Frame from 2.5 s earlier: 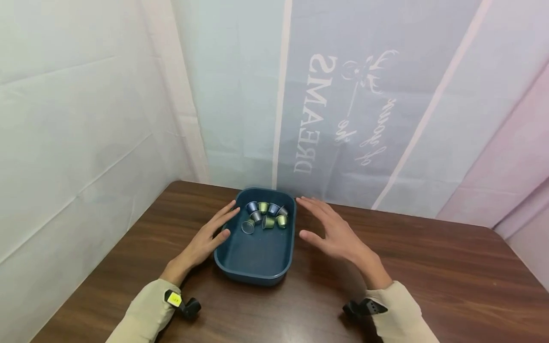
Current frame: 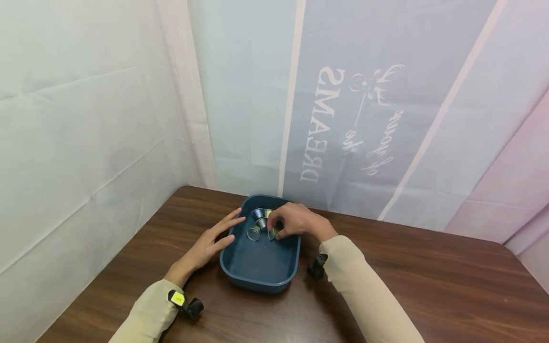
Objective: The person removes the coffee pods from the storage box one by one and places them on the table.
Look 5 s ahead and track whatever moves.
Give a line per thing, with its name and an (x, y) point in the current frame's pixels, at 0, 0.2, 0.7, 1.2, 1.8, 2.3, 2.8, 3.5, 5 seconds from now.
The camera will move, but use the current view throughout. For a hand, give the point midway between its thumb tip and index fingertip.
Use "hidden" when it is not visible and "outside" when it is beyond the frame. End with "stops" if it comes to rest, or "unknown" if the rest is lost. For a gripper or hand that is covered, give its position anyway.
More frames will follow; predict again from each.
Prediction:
green coffee pod: (274, 232) (274, 233) (272, 229) (282, 217) (307, 218) (319, 218) (322, 222) (320, 229) (321, 232)
right hand: (276, 237) (276, 238) (274, 234) (286, 222) (312, 223) (324, 222) (327, 227) (325, 233) (324, 235)

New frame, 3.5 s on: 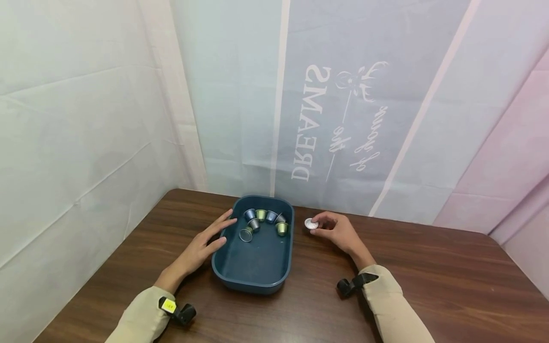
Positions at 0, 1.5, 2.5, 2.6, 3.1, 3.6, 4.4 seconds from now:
right hand: (317, 228) (316, 230) (316, 218) (313, 217) (291, 220) (269, 223) (255, 231)

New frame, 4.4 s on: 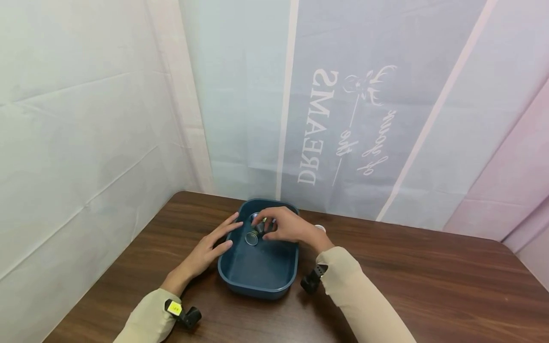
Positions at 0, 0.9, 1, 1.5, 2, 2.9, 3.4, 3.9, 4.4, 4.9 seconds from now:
green coffee pod: (252, 238) (251, 241) (251, 243) (250, 246) (250, 246) (250, 238) (263, 225) (285, 216) (304, 217) (325, 220)
right hand: (260, 234) (255, 243) (254, 244) (251, 249) (251, 250) (252, 241) (266, 228) (290, 219) (311, 221) (332, 225)

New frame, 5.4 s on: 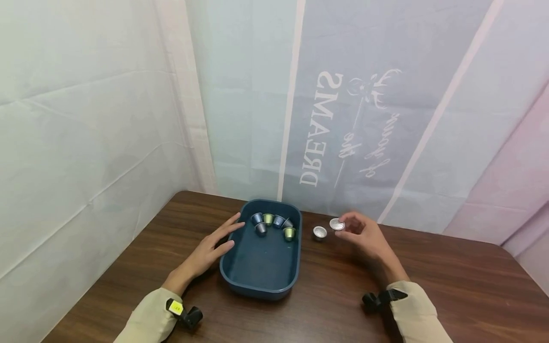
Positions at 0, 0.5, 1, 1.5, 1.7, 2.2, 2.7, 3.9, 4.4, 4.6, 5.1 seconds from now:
green coffee pod: (337, 225) (339, 229) (339, 233) (338, 235) stops
right hand: (343, 230) (345, 235) (346, 239) (345, 241) (344, 242) (344, 243) (343, 240) (332, 228) (303, 219) (288, 222) (266, 229)

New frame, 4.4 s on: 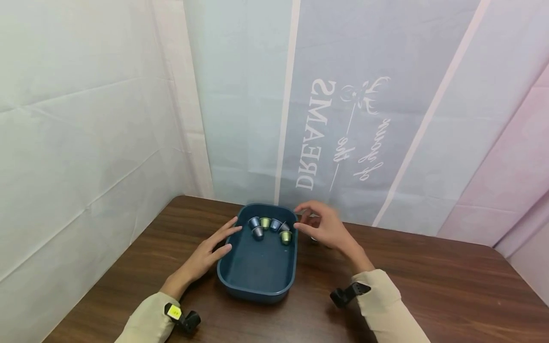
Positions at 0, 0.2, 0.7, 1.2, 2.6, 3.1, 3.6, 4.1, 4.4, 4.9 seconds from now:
gray coffee pod: (257, 232) (257, 232) (257, 232) (257, 232) (250, 252) (254, 243) (272, 226) (308, 216) (329, 219) (347, 230)
right hand: (299, 221) (284, 224) (263, 232) (258, 231) (249, 257) (255, 246) (277, 230) (314, 219) (333, 222) (353, 233)

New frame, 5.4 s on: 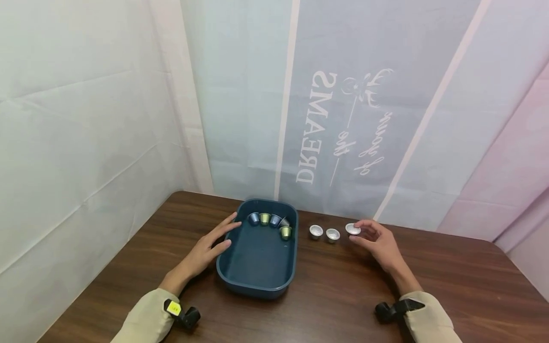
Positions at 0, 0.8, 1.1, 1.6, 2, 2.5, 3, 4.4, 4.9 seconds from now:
right hand: (359, 234) (354, 244) (354, 244) (354, 243) (355, 238) (358, 229) (351, 225) (274, 213) (259, 218)

